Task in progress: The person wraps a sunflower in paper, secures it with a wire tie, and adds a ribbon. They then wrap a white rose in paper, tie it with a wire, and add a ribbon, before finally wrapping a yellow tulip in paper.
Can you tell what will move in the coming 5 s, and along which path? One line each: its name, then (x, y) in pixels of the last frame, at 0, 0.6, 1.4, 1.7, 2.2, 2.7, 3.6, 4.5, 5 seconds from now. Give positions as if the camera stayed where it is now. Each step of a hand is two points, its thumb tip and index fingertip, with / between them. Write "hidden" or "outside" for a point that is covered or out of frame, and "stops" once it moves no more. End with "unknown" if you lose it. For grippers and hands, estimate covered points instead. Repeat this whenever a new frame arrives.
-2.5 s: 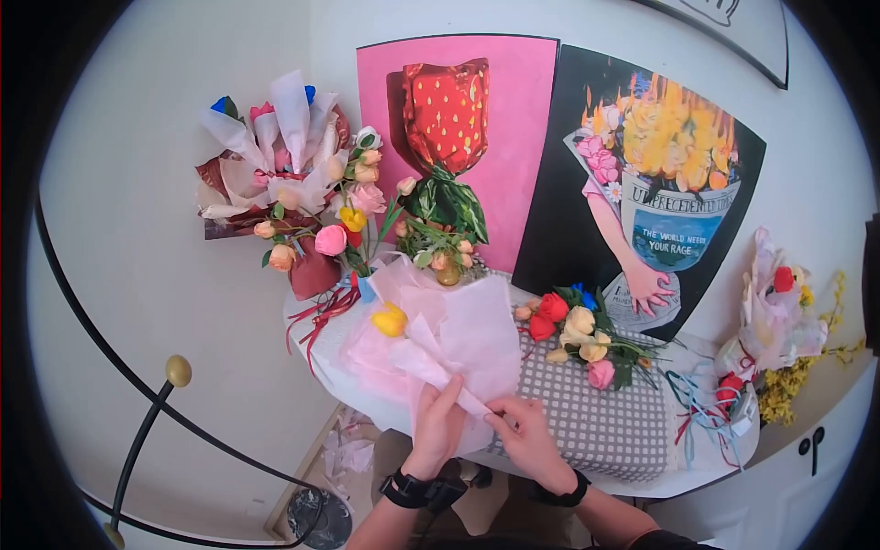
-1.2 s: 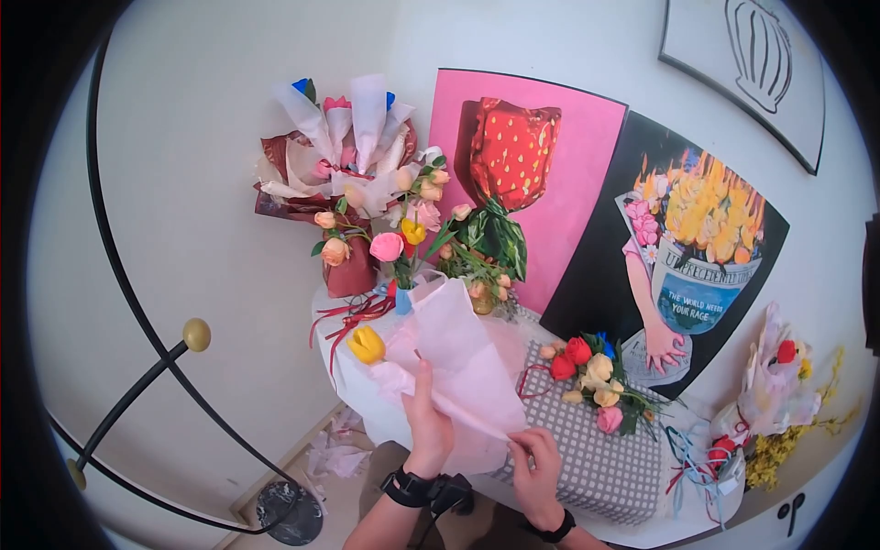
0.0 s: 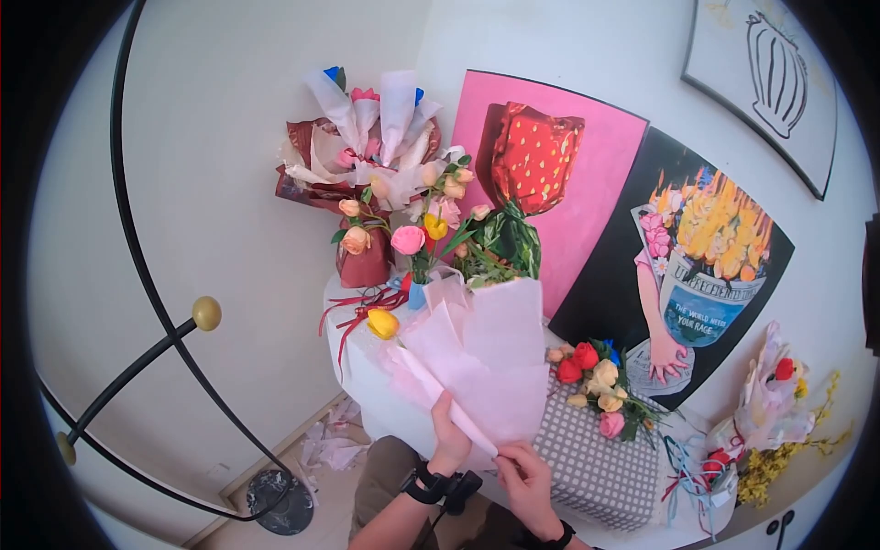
yellow tulip: (384, 324) (421, 352) (403, 366) (390, 379) (385, 389) (374, 390) (386, 391) (434, 369) (434, 372)
pale pink wrapping paper sheet: (481, 364) (514, 393) (504, 406) (497, 401) (490, 398) (484, 406) (491, 398) (516, 399) (520, 395)
left hand: (443, 390)/(467, 377) (485, 414)/(480, 402) (476, 434)/(486, 429) (466, 428)/(478, 431) (451, 439)/(463, 420) (453, 432)/(454, 439) (469, 426)/(466, 436) (484, 430)/(488, 424) (486, 427)/(489, 423)
right hand: (495, 460)/(494, 452) (524, 441)/(518, 430) (496, 470)/(495, 457) (499, 471)/(496, 457) (507, 464)/(502, 452) (495, 474)/(490, 463) (480, 449)/(483, 440) (508, 441)/(509, 441) (509, 439)/(513, 432)

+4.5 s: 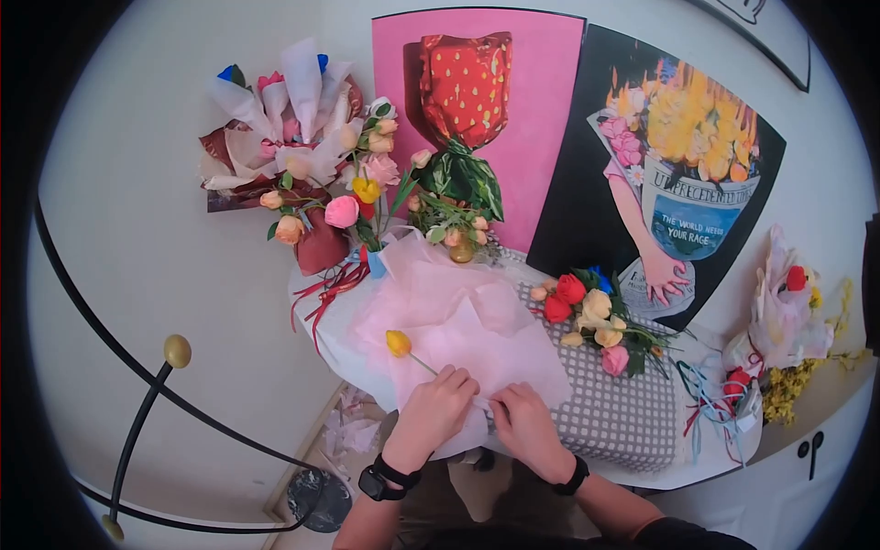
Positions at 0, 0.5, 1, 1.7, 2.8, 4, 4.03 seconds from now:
yellow tulip: (399, 344) (399, 347) (402, 356) (406, 359) (410, 336) (443, 320) (444, 316)
pale pink wrapping paper sheet: (495, 357) (499, 353) (502, 349) (510, 349) (519, 343) (542, 336) (541, 335)
left hand: (467, 399)/(469, 392) (469, 395)/(471, 390) (478, 390)/(479, 385) (478, 390)/(481, 383) (487, 372)/(490, 367) (502, 367)/(510, 364) (502, 367)/(510, 364)
right hand: (496, 405)/(497, 404) (496, 403)/(500, 395) (505, 392)/(506, 391) (508, 399)/(509, 389) (517, 394)/(517, 384) (522, 379)/(526, 373) (521, 379)/(525, 372)

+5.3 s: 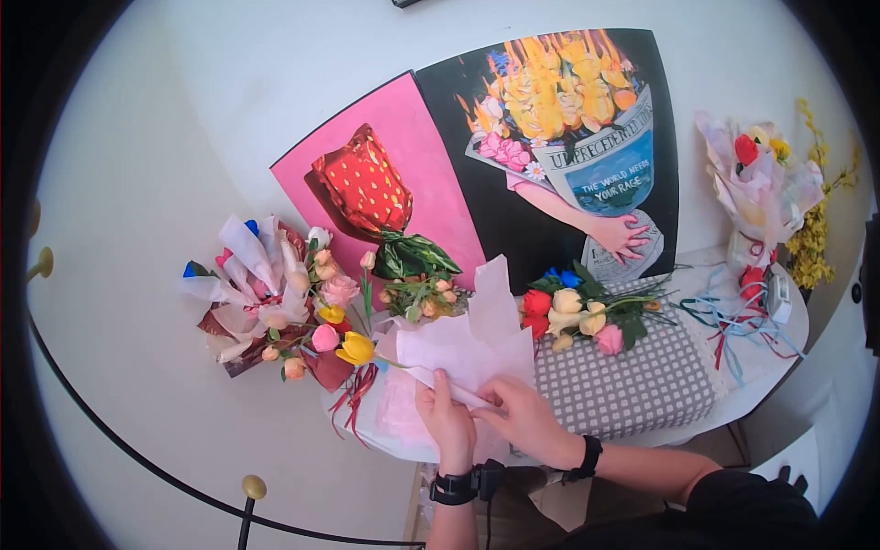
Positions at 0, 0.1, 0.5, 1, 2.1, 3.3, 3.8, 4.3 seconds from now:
yellow tulip: (356, 349) (350, 349) (358, 325) (347, 338) (335, 332) (425, 447) (466, 479) (452, 454)
pale pink wrapping paper sheet: (470, 344) (462, 343) (461, 348) (447, 345) (433, 347) (477, 355) (513, 394) (508, 398)
left hand: (438, 372)/(439, 361) (430, 371)/(431, 359) (421, 367)/(428, 352) (400, 359)/(411, 346) (401, 360)/(411, 350) (389, 416)/(354, 377) (534, 384)/(533, 363) (532, 372)/(531, 361)
right hand: (480, 408)/(489, 398) (484, 410)/(494, 403) (479, 408)/(484, 401) (481, 412)/(487, 405) (471, 405)/(472, 393) (545, 385)/(544, 375) (556, 407)/(553, 398) (556, 397)/(559, 390)

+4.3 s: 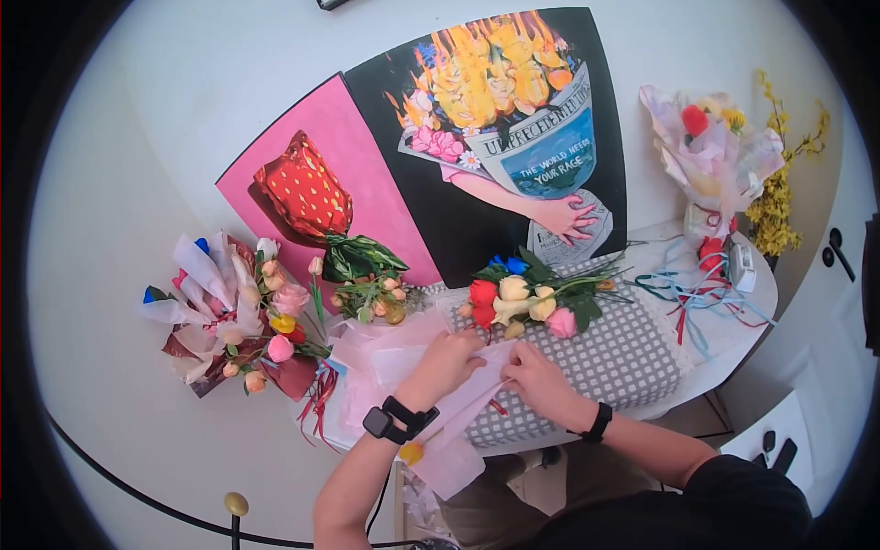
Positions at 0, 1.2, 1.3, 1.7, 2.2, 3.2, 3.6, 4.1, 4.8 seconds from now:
yellow tulip: (411, 452) (417, 307) (432, 311) (427, 304) (358, 281) (363, 275) (372, 238) (308, 304) (284, 388)
pale pink wrapping paper sheet: (461, 392) (452, 349) (449, 351) (449, 355) (417, 340) (409, 333) (412, 319) (388, 320) (371, 353)
small pink tissue paper sheet: (451, 470) (467, 461) (490, 461) (522, 498) stops
left hand: (482, 364)/(479, 352) (470, 385)/(480, 376) (470, 393)/(482, 383) (482, 406)/(485, 385) (454, 383)/(465, 371) (459, 389)/(436, 365) (451, 383)/(427, 355) (442, 374)/(434, 362) (442, 384)/(442, 379)
right hand: (509, 386)/(511, 380) (524, 369)/(513, 372) (521, 373)/(512, 377) (519, 371)/(512, 376) (491, 392)/(479, 384) (470, 393)/(467, 390) (473, 382)/(468, 384) (463, 393)/(459, 386) (468, 383)/(465, 377)

